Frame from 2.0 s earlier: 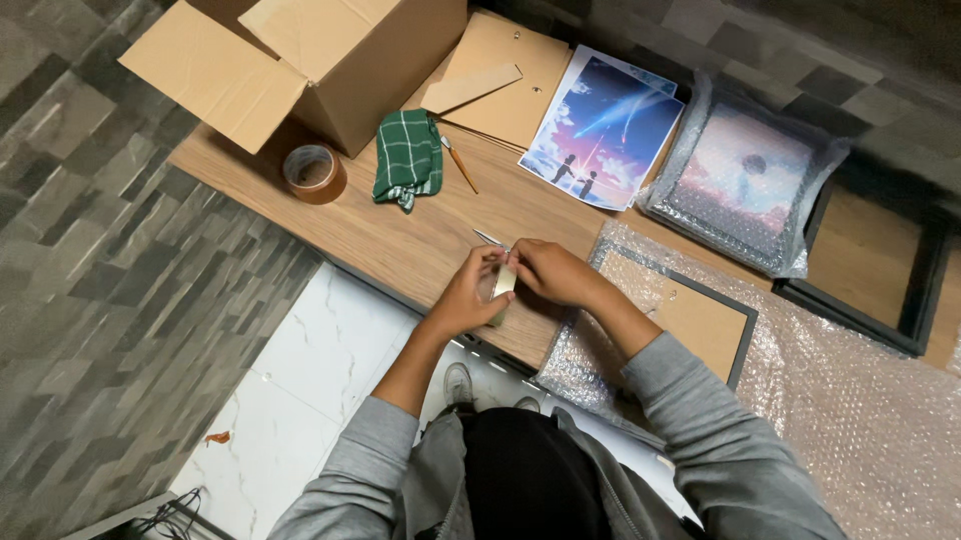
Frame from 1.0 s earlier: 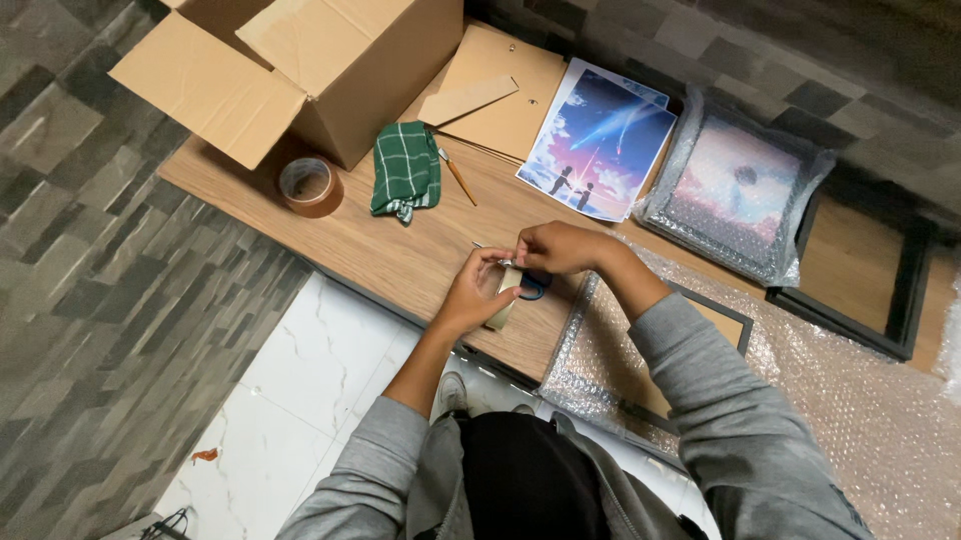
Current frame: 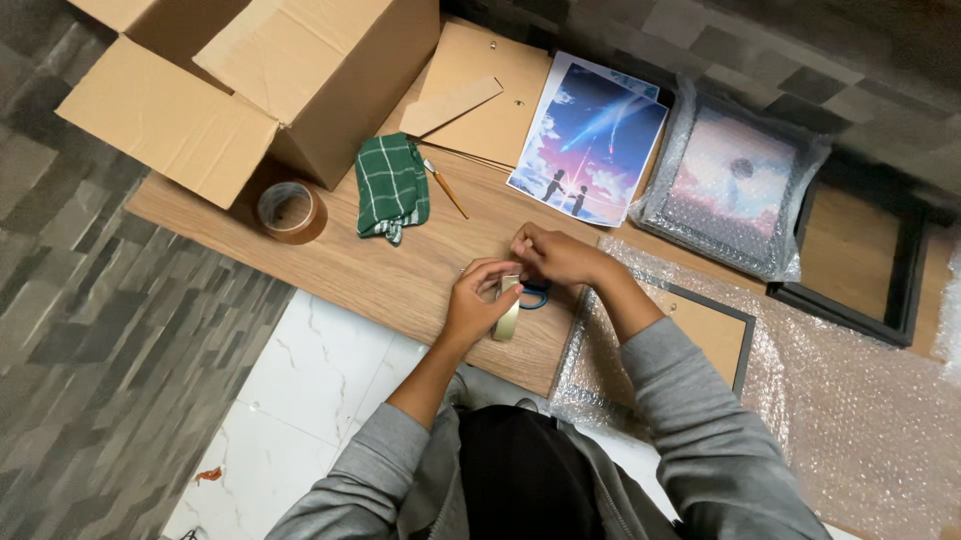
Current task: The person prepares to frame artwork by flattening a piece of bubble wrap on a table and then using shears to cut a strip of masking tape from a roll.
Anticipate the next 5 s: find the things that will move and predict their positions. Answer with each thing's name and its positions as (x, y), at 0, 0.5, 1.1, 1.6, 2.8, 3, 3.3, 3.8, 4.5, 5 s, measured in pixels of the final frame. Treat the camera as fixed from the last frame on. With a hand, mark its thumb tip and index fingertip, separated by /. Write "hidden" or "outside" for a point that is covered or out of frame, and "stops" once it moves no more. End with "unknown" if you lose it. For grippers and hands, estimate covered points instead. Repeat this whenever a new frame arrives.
scissors with blue and black handles: (530, 293) (557, 285) (586, 278) (585, 281) (551, 277) (552, 278) (555, 280) (559, 282) (571, 286) (591, 289)
left hand: (525, 290)/(514, 266) (524, 286)/(517, 259) (514, 295)/(504, 254) (524, 294)/(511, 251) (528, 302)/(512, 247) (528, 303)/(512, 247) (528, 303)/(513, 247) (528, 303)/(514, 245) (527, 305)/(510, 243) (528, 307)/(499, 234)
right hand: (516, 258)/(516, 257) (527, 301)/(528, 280) (597, 300)/(588, 274) (588, 306)/(584, 274) (558, 300)/(556, 272) (558, 302)/(556, 273) (559, 302)/(557, 274) (557, 303)/(556, 275) (560, 311)/(557, 276) (556, 312)/(561, 275)

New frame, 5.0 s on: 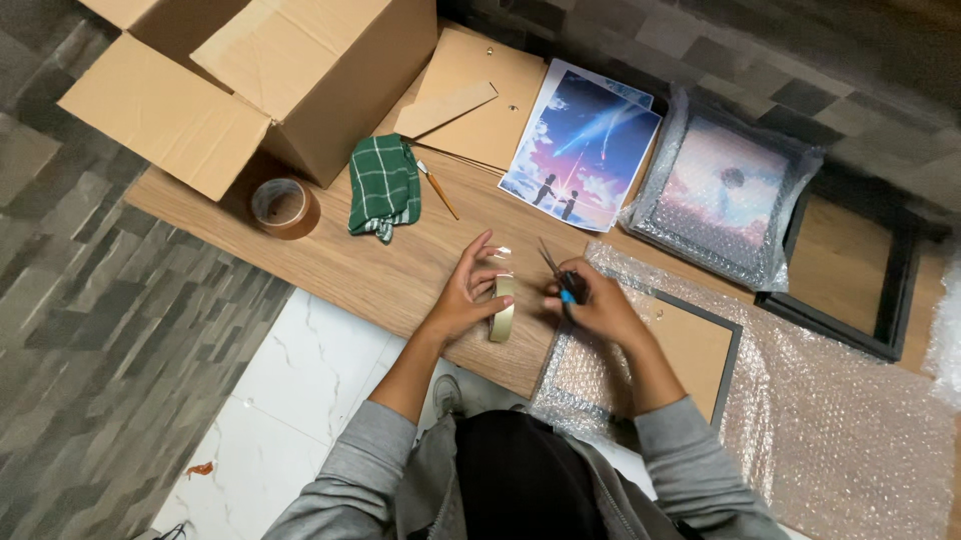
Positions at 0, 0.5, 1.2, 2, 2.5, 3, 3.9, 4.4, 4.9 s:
roll of pale yellowish tape: (500, 307) (493, 307) (405, 288) (372, 290) (373, 292) (375, 291) (495, 308) (523, 318) (528, 321)
scissors with blue and black handles: (562, 282) (533, 295) (438, 282) (404, 295) (406, 296) (408, 299) (530, 319) (552, 316) (557, 307)
small strip of clear tape: (503, 253) (489, 263) (307, 285) (298, 286) (295, 287) (295, 285) hidden hidden hidden
left hand: (514, 305)/(488, 233) (487, 282)/(462, 237) (303, 283)/(279, 285) (297, 286)/(270, 287) (293, 280)/(269, 287) (294, 280)/(259, 291) (478, 288)/(480, 278) (509, 289)/(510, 286) (521, 283)/(517, 284)
right hand: (542, 312)/(549, 275) (496, 314)/(516, 296) (408, 300)/(427, 279) (382, 311)/(393, 290) (384, 314)/(395, 293) (385, 313)/(395, 294) (500, 328)/(517, 312) (527, 328)/(542, 311) (528, 316)/(545, 302)

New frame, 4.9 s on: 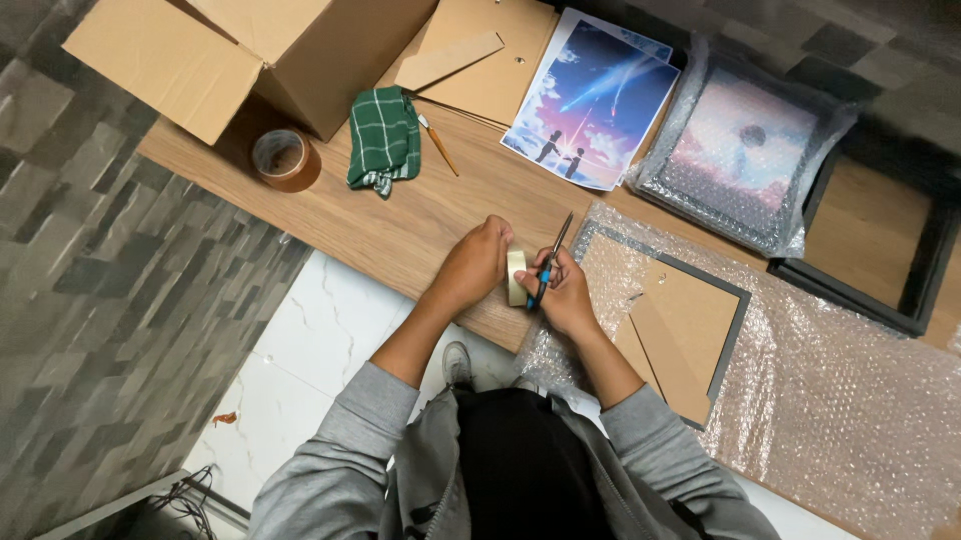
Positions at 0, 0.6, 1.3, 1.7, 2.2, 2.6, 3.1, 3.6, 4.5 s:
roll of pale yellowish tape: (517, 278) (518, 273) (517, 270) (517, 271) (516, 269) (515, 269) (515, 272) (497, 268) (392, 241)
scissors with blue and black handles: (548, 266) (569, 255) (562, 244) (557, 238) (556, 238) (558, 238) (577, 259) (528, 261) (412, 250)
small strip of clear tape: hidden hidden hidden hidden hidden hidden (502, 224) (455, 226) (286, 257)
left hand: (509, 238)/(505, 239) (517, 260)/(512, 224) (518, 257)/(513, 220) (518, 259)/(515, 221) (516, 260)/(515, 223) (516, 261)/(514, 223) (515, 263)/(506, 216) (484, 249)/(463, 222) (299, 261)/(306, 252)
right hand: (518, 273)/(537, 260) (540, 273)/(555, 255) (562, 278)/(557, 244) (558, 273)/(549, 240) (556, 275)/(545, 241) (558, 273)/(547, 244) (553, 297)/(561, 272) (500, 283)/(514, 262) (400, 268)/(403, 247)

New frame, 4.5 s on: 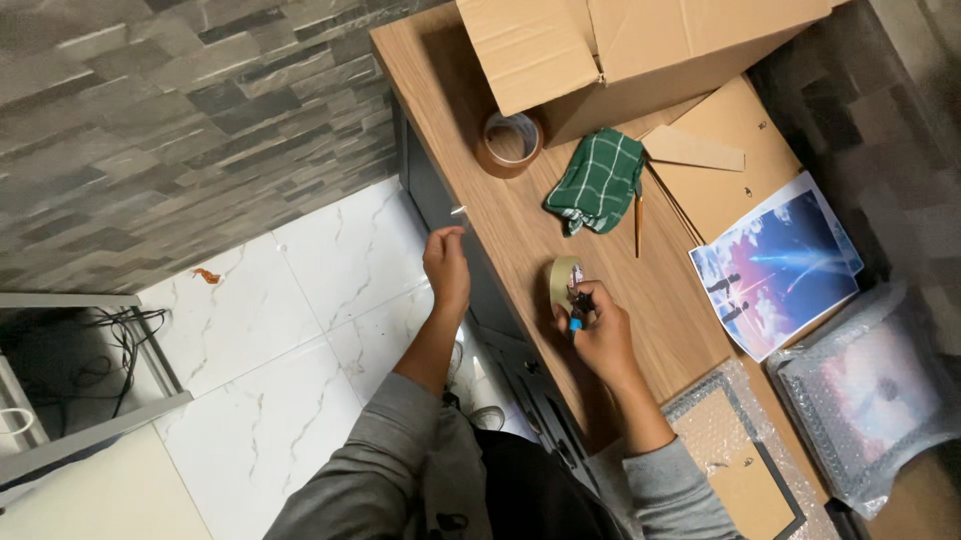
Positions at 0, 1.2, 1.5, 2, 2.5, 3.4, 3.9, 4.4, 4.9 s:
roll of pale yellowish tape: (565, 285) (563, 284) (563, 286) (600, 328) (654, 401) (648, 399) (648, 394) (661, 397) (656, 399)
scissors with blue and black handles: (578, 306) (576, 310) (576, 311) (629, 343) (684, 415) (678, 397) (681, 390) (705, 408) (723, 406)
left hand: (455, 235)/(463, 230) (472, 224)/(460, 233) (473, 225)/(454, 232) (557, 276)/(547, 267) (666, 372)/(670, 363) (673, 371)/(664, 364) (683, 359)/(674, 352) (669, 392)/(687, 350) (668, 394)/(689, 355)
right hand: (554, 313)/(572, 298) (554, 316)/(570, 301) (554, 317)/(571, 301) (595, 343)/(617, 332) (649, 410)/(672, 402) (644, 393)/(663, 388) (648, 384)/(665, 381) (677, 416)/(695, 397) (707, 440)/(727, 404)

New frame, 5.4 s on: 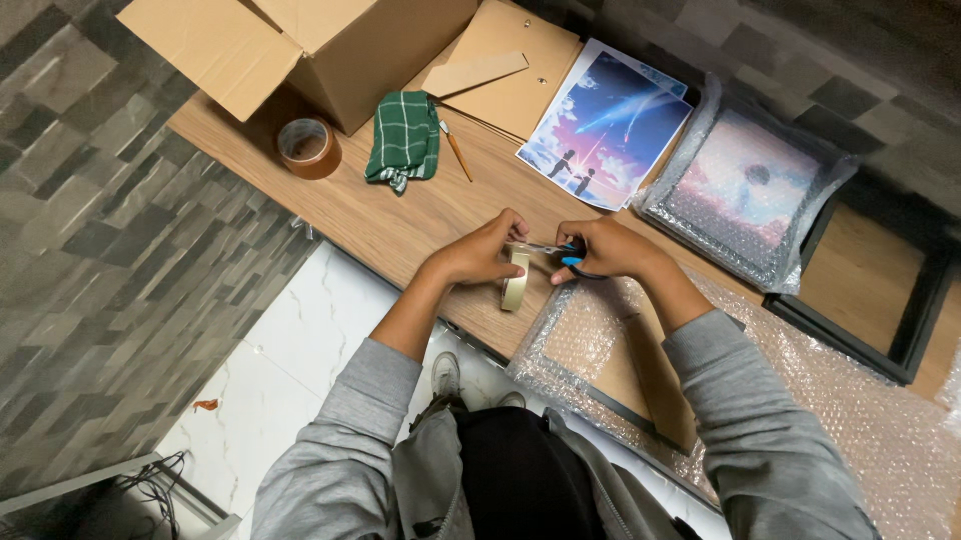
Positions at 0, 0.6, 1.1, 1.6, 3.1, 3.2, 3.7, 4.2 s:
roll of pale yellowish tape: (514, 280) (515, 281) (515, 282) (514, 283) (511, 285) (504, 279) (433, 267) (399, 253)
scissors with blue and black handles: (556, 251) (556, 249) (560, 251) (556, 255) (546, 271) (537, 270) (461, 259) (427, 252)
small strip of clear tape: hidden hidden hidden hidden (482, 241) (463, 238) (284, 226) (274, 219)
left hand: (518, 275)/(521, 233) (518, 277)/(524, 233) (522, 276)/(527, 234) (521, 277)/(525, 229) (501, 261)/(485, 223) (477, 251)/(465, 225) (298, 228)/(297, 220) (287, 219)/(280, 216)
right hand: (557, 285)/(562, 249) (557, 285)/(562, 249) (561, 287)/(567, 250) (556, 293)/(563, 250) (509, 281)/(533, 266) (501, 281)/(525, 264) (432, 277)/(451, 253) (401, 269)/(417, 245)

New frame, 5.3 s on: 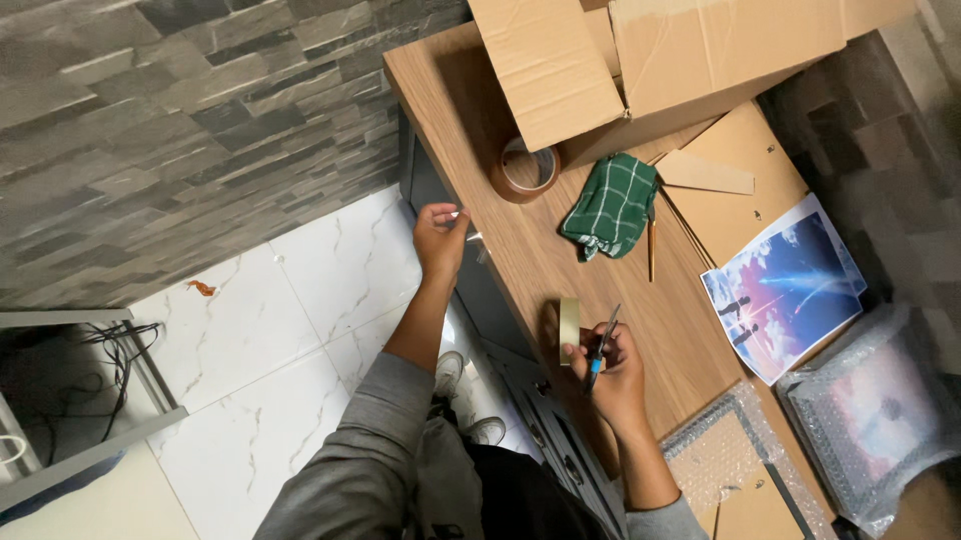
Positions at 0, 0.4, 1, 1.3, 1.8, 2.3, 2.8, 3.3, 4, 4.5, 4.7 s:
roll of pale yellowish tape: (568, 330) (567, 330) (602, 360) (653, 406) (674, 445) (665, 438) (652, 426) (666, 425) (666, 415) (658, 398) (657, 395)
scissors with blue and black handles: (602, 349) (602, 348) (640, 375) (691, 423) (699, 451) (695, 440) (690, 418) (719, 402) (713, 372) (714, 363) (717, 361)
small strip of clear tape: (455, 214) (456, 215) hidden hidden hidden (510, 270) (510, 270) (510, 270) hidden hidden hidden
left hand: (467, 213)/(454, 210) (465, 215)/(442, 204) (538, 266)/(525, 251) (664, 389)/(667, 372) (678, 428)/(685, 421) (674, 416)/(673, 412) (672, 404)/(664, 395) (678, 393)/(673, 383) (684, 401)/(679, 370) (671, 372)/(669, 356) (670, 370)/(667, 352)
right hand: (565, 349)/(591, 336) (565, 349)/(591, 335) (600, 369)/(629, 359) (652, 412)/(680, 407) (666, 445)/(692, 437) (664, 439)/(685, 429) (657, 415)/(676, 407) (690, 404)/(719, 386) (686, 377)/(707, 360) (690, 365)/(713, 350) (690, 363)/(715, 347)

